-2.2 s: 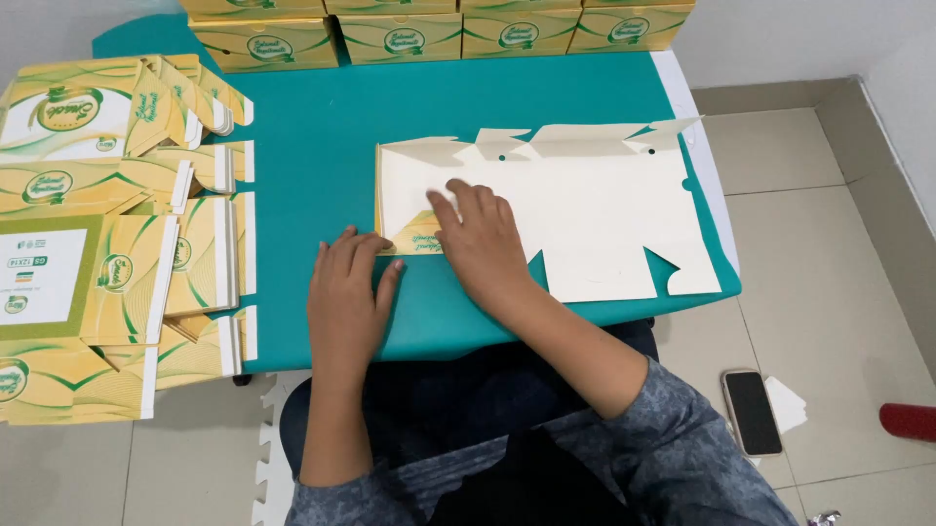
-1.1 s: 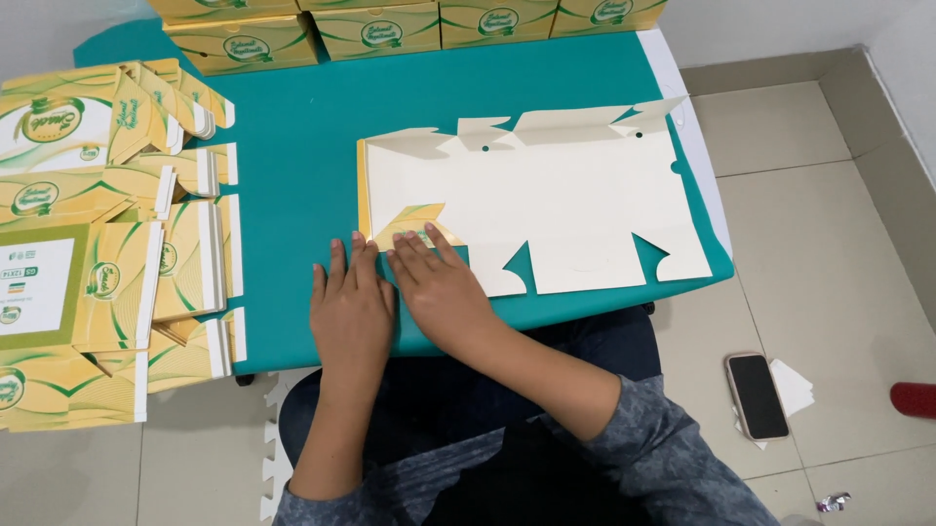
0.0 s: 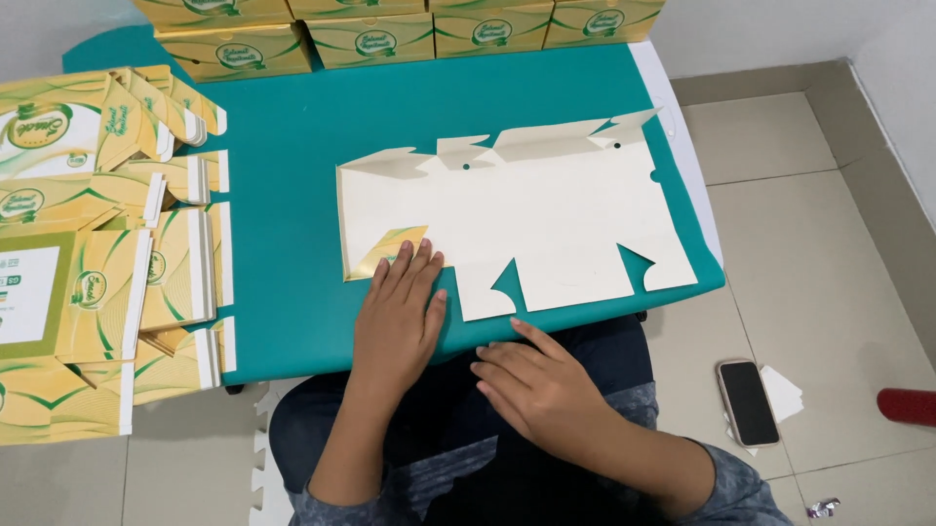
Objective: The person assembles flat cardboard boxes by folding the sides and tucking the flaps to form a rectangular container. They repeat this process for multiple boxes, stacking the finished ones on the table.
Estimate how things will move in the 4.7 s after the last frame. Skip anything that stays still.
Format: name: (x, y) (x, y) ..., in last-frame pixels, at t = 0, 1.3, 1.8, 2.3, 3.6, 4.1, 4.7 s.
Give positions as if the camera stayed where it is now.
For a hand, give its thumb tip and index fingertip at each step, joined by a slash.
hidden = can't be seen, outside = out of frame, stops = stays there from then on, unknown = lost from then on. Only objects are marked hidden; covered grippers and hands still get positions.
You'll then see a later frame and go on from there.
yellow cardboard snack box: (509, 216) (504, 210) (510, 206) (512, 213) (490, 223) stops
left hand: (442, 293)/(442, 254) (466, 302)/(451, 265) (482, 312)/(450, 274) (525, 321)/(526, 266) (520, 314)/(506, 272) (512, 320)/(505, 272) (607, 264)/(607, 237)
right hand: (480, 384)/(471, 368) (476, 296)/(469, 262) (490, 301)/(481, 272) (556, 365)/(546, 333) (592, 277)/(591, 250) (514, 295)/(513, 263) (584, 292)/(570, 264)

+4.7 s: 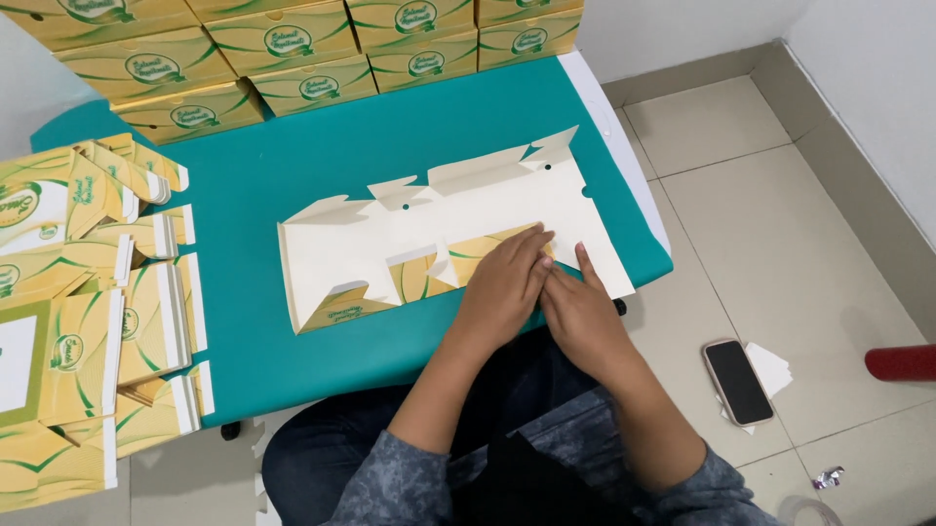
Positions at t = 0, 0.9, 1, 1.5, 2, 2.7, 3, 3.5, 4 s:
yellow cardboard snack box: (446, 234) (439, 232) (437, 232) (438, 232) (435, 230) (424, 231) stops
left hand: (552, 260)/(552, 234) (553, 276)/(560, 244) (553, 275)/(561, 244) (530, 258)/(547, 226) (499, 233)/(498, 219) (489, 247)/(495, 237) (487, 253)/(492, 242) (397, 306)/(362, 278) (440, 267)/(439, 260)
right hand: (539, 290)/(523, 264) (569, 268)/(564, 244) (568, 269)/(564, 245) (567, 262)/(571, 233) (557, 244)/(566, 216) (531, 239)/(523, 227) (524, 240)/(510, 234) (503, 248)/(497, 227) (503, 252)/(495, 228)

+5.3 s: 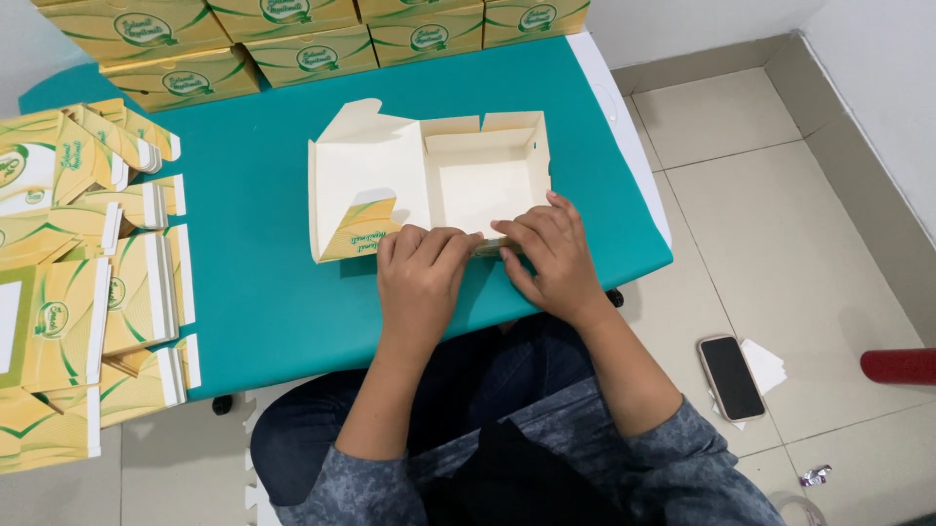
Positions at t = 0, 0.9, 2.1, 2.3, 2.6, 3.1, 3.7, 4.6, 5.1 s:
yellow cardboard snack box: (429, 187) (433, 166) (418, 104) (422, 103) (425, 100) (419, 103) (416, 105) (415, 101) (422, 98)
left hand: (472, 238)/(478, 237) (438, 266)/(411, 222) (379, 170)/(382, 153) (383, 173)/(387, 155) (385, 174)/(377, 157) (380, 177)/(373, 158) (368, 168)/(360, 167) (385, 173)/(376, 166) (393, 177)/(384, 174)
right hand: (500, 247)/(495, 225) (469, 243)/(457, 203) (436, 145)/(432, 132) (428, 152)/(425, 141) (420, 153)/(415, 144) (400, 176)/(402, 157) (399, 188)/(404, 162) (411, 170)/(412, 162) (409, 169)/(410, 164)

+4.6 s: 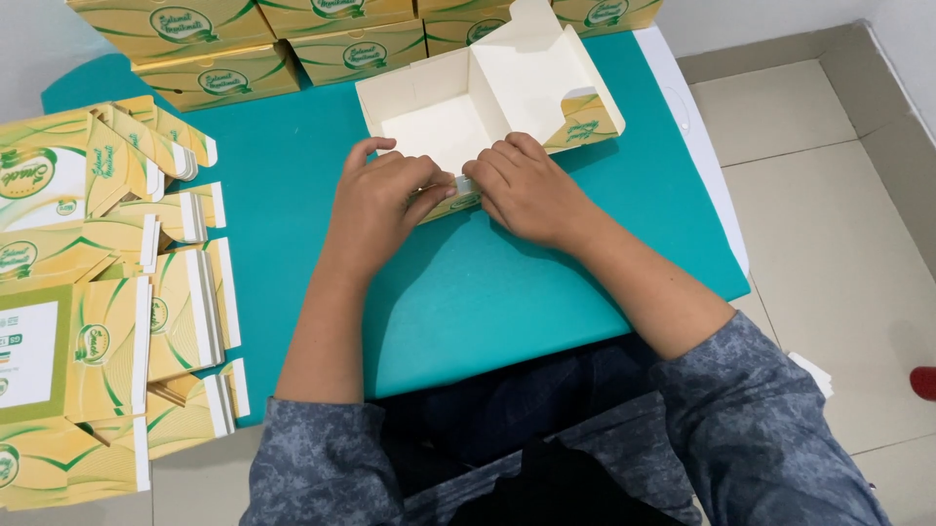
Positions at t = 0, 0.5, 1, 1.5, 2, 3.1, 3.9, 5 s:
yellow cardboard snack box: (486, 111) (493, 108) (482, 129) (462, 171) (472, 138) (456, 142) (463, 154) (462, 160)
left hand: (448, 190)/(441, 184) (456, 194)/(448, 192) (301, 119)/(314, 87) (407, 186)/(405, 128) (404, 145)/(392, 113) (399, 156)/(379, 99) (400, 160)/(382, 110) (390, 163)/(378, 101)
right hand: (475, 186)/(474, 175) (474, 185)/(474, 180) (490, 201)/(500, 205) (495, 220)/(520, 237) (532, 112)/(532, 72) (523, 116)/(513, 99) (532, 131)/(539, 66) (531, 137)/(533, 79)

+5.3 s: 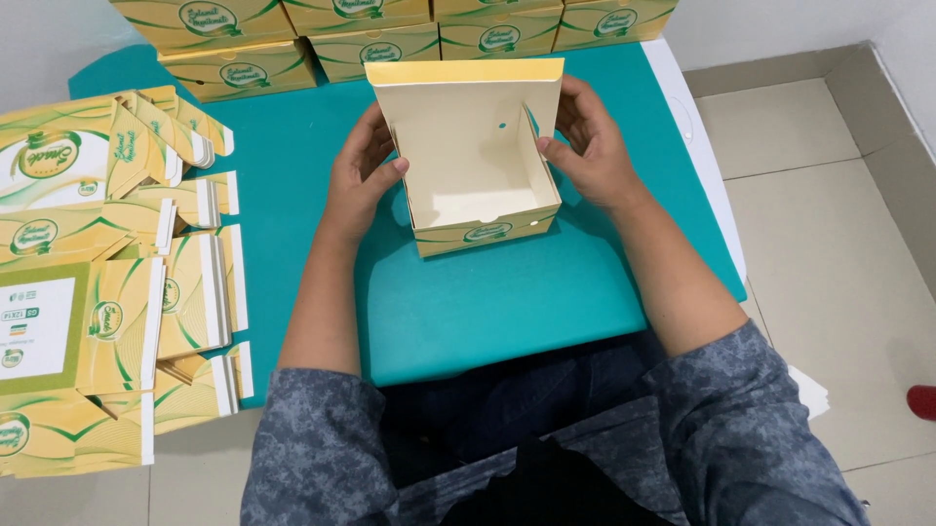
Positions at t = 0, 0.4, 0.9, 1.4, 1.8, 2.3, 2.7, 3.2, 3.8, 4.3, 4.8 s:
yellow cardboard snack box: (472, 158) (470, 158) (467, 148) (473, 131) (473, 131) (477, 115) (474, 112) (465, 117) (465, 114) (456, 111) (442, 132)
left hand: (404, 158)/(394, 99) (402, 156)/(395, 98) (395, 162)/(379, 89) (377, 150)/(404, 105) (419, 160)/(398, 103) (405, 145)/(405, 140) (412, 154)/(414, 145) (419, 158)/(392, 125) (419, 153)/(394, 107) (401, 157)/(377, 97) (376, 127)/(372, 107)
right hand: (538, 140)/(543, 84) (541, 140)/(543, 83) (533, 131)/(542, 68) (553, 139)/(521, 86) (543, 129)/(538, 83) (532, 139)/(526, 124) (530, 136)/(527, 137) (522, 154)/(529, 124) (505, 178)/(501, 111) (494, 176)/(472, 124) (502, 192)/(471, 148)

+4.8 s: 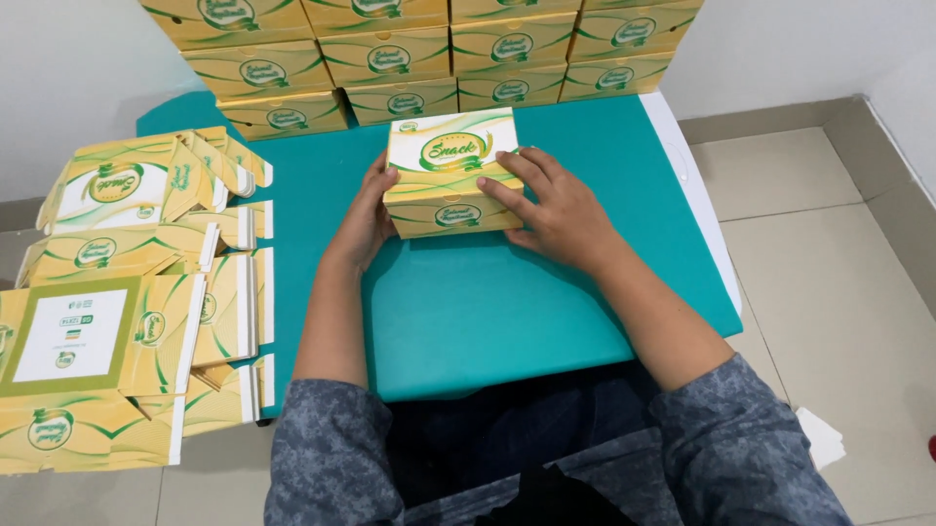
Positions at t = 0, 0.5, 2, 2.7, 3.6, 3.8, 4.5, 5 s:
yellow cardboard snack box: (455, 169) (452, 183) (637, 112) (641, 120) stops
flat yellow box blank: (88, 285) (88, 285) (88, 285) (88, 285) (95, 315) (94, 320) (95, 303) (83, 263)
left hand: (399, 164)/(395, 147) (420, 288)/(385, 245) (492, 301)/(463, 257) (387, 391)/(384, 356) (64, 478)/(72, 465) (85, 496)/(70, 487) (100, 445)/(109, 433) (47, 380)/(50, 352)
right hand: (509, 223)/(481, 184) (501, 234)/(479, 185) (677, 157)/(669, 114) (408, 276)/(389, 252) (401, 263)/(382, 229) (402, 264)/(381, 228) (407, 267)/(386, 225) (409, 267)/(388, 225)

